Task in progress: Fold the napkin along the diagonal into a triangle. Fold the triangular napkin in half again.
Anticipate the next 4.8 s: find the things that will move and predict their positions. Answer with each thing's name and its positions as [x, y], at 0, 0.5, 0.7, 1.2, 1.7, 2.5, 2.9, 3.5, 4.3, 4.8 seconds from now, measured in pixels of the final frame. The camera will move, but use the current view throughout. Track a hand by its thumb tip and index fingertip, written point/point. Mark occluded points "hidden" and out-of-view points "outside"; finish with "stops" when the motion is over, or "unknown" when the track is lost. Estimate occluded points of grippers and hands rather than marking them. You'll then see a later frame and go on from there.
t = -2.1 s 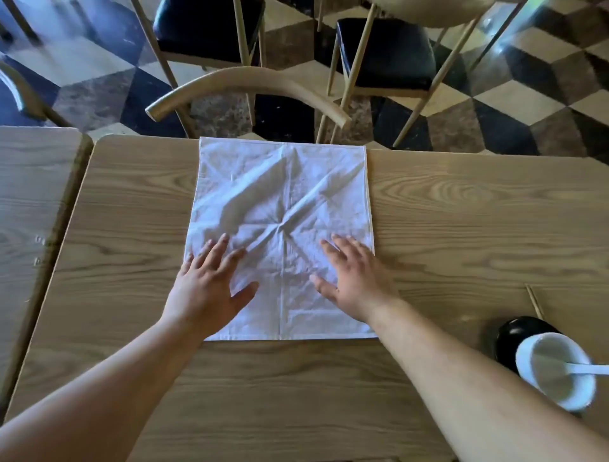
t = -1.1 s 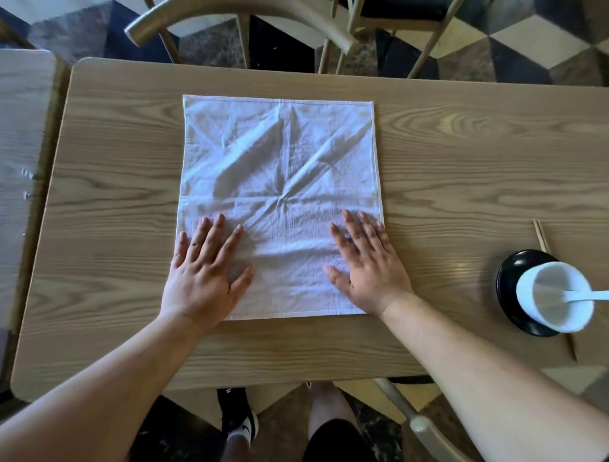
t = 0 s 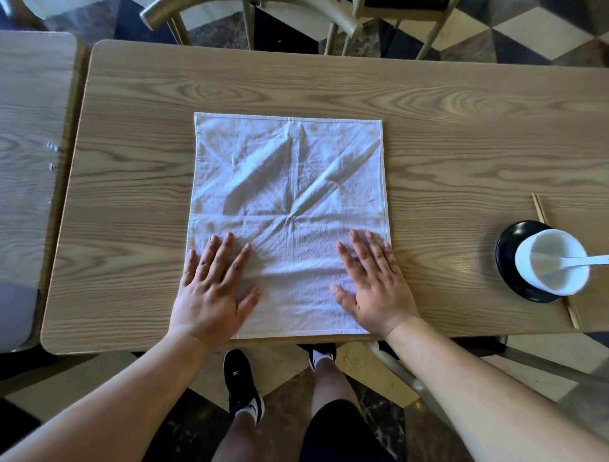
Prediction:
white cloth napkin: [289, 221] [289, 227] [289, 227] [288, 228] [260, 213] [219, 179] [204, 171] [227, 153] [227, 153] [241, 163]
left hand: [255, 286]/[243, 243] [257, 294]/[242, 252] [256, 290]/[242, 253] [213, 241]/[189, 213] [197, 205]/[156, 171] [183, 180]/[162, 155] [189, 181]/[162, 153] [185, 181]/[162, 157] [244, 234]/[234, 200] [208, 252]/[196, 217]
right hand: [337, 285]/[345, 243] [340, 323]/[343, 270] [375, 356]/[358, 298] [377, 314]/[372, 309] [305, 205]/[308, 203] [199, 112]/[200, 114] [232, 159]/[230, 135] [338, 145]/[352, 117] [341, 145]/[353, 116] [347, 145]/[385, 119]

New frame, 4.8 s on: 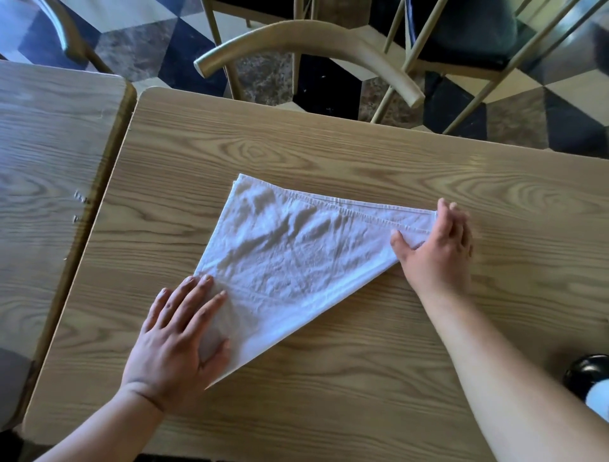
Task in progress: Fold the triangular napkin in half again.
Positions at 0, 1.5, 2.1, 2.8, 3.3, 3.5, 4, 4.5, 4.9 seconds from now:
white cloth napkin: [281, 262] [175, 331] [215, 298] stops
left hand: [225, 340]/[218, 293] [142, 379]/[144, 340] [155, 380]/[139, 341] [226, 341]/[228, 313] [296, 336]/[304, 292] [280, 297]/[287, 249] [252, 201]/[249, 164] [319, 316]/[315, 274] [213, 340]/[197, 284]
right hand: [396, 232]/[444, 208] [173, 381]/[156, 375] [202, 414]/[186, 372] [313, 361]/[309, 312] [314, 366]/[312, 317] [314, 364]/[309, 311] stops

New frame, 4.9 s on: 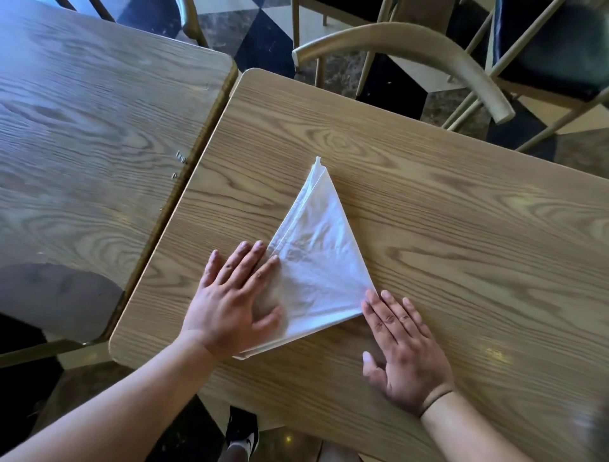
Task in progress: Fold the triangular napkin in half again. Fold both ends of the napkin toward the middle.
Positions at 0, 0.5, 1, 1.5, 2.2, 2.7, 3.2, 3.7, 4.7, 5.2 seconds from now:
white cloth napkin: [314, 271] [314, 271] [294, 280] [261, 288] [281, 310] [281, 310] [281, 310] [281, 310] [285, 310] [343, 325]
left hand: [277, 308]/[270, 254] [279, 308]/[271, 254] [261, 318]/[252, 278] [225, 341]/[214, 309] [229, 344]/[214, 308] [263, 328]/[260, 304] [285, 308]/[284, 265] [256, 300]/[247, 258] [256, 299]/[247, 258] [314, 336]/[293, 295]
right hand: [366, 352]/[367, 301] [336, 216]/[346, 189] [317, 200]/[320, 206] [261, 326]/[253, 318] [279, 367]/[279, 320] [340, 354]/[350, 303] [343, 354]/[350, 303] [320, 307]/[318, 290] [333, 313]/[352, 294] [407, 292]/[399, 292]

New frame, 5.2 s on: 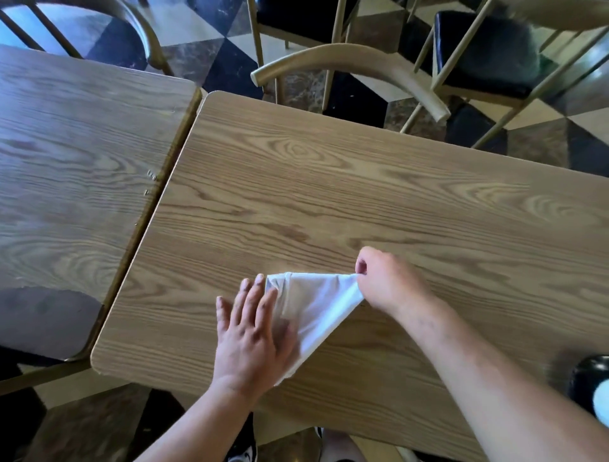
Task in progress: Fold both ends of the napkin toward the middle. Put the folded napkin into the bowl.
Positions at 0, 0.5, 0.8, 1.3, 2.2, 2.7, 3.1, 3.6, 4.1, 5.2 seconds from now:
white cloth napkin: [312, 307] [346, 263] [342, 260] [350, 247] [342, 264] [335, 257] [335, 257] [335, 257] [333, 248] [338, 241]
left hand: [291, 325]/[269, 290] [332, 258]/[288, 213] [324, 233]/[288, 192] [324, 231]/[286, 191] [316, 226]/[292, 198] [313, 236]/[291, 198] [323, 241]/[292, 197] [321, 239]/[293, 196] [294, 256]/[282, 228] [335, 272]/[331, 230]
right hand: [370, 275]/[364, 276] [375, 205]/[368, 199] [377, 201]/[382, 180] [382, 207]/[378, 205] [349, 317]/[344, 304] [295, 276]/[314, 234] [314, 294]/[339, 258] [333, 313]/[349, 279] [347, 279]/[350, 242] [351, 285]/[360, 238]

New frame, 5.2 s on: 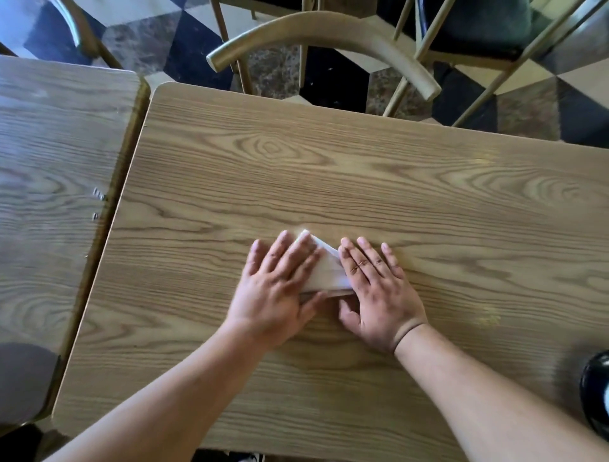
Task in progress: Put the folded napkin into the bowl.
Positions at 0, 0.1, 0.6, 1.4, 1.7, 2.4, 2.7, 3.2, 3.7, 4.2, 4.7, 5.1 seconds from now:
white cloth napkin: [324, 271] [324, 271] [324, 271] [317, 266] [317, 265] [336, 259] [336, 259] [336, 259] [336, 259] [336, 259] [344, 266] [417, 287]
left hand: [321, 290]/[312, 243] [290, 290]/[280, 243] [288, 288]/[278, 242] [285, 288]/[278, 244] [291, 293]/[276, 243] [322, 275]/[320, 234] [322, 274]/[321, 234] [318, 273]/[312, 232] [297, 275]/[300, 237] [324, 270]/[324, 226] [322, 269]/[313, 254] [399, 275]/[393, 270]
right hand: [340, 301]/[347, 247] [341, 301]/[347, 246] [335, 306]/[348, 248] [334, 279]/[344, 241] [336, 278]/[344, 239] [334, 278]/[345, 239] [335, 278]/[344, 239] [352, 272]/[376, 246] [378, 287]/[398, 258] [378, 286]/[399, 257] [377, 284]/[396, 254] [441, 284]/[445, 292]

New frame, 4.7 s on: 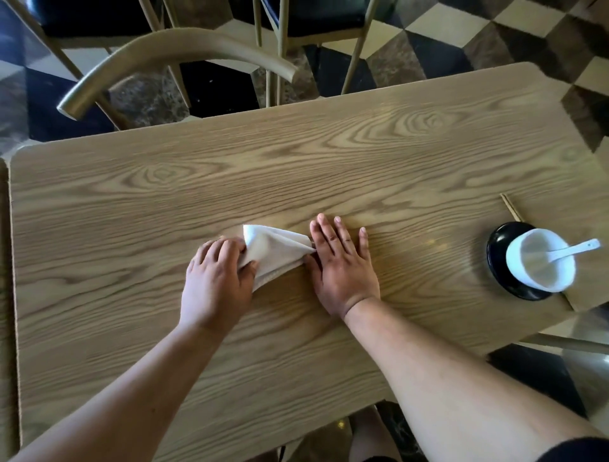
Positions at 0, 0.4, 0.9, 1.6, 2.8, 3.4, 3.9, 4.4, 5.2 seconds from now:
white cloth napkin: [270, 252] [331, 243] [472, 197] outside outside [600, 208] [591, 200] outside [584, 209]
left hand: [253, 264]/[241, 255] [313, 240]/[308, 238] [456, 192]/[450, 187] outside outside [587, 194]/[579, 190] [577, 202]/[566, 198] outside [580, 182]/[575, 164]
right hand: [308, 256]/[315, 224] [352, 232]/[359, 237] [488, 182]/[464, 192] outside outside outside outside [600, 213]/outside [606, 224]/outside

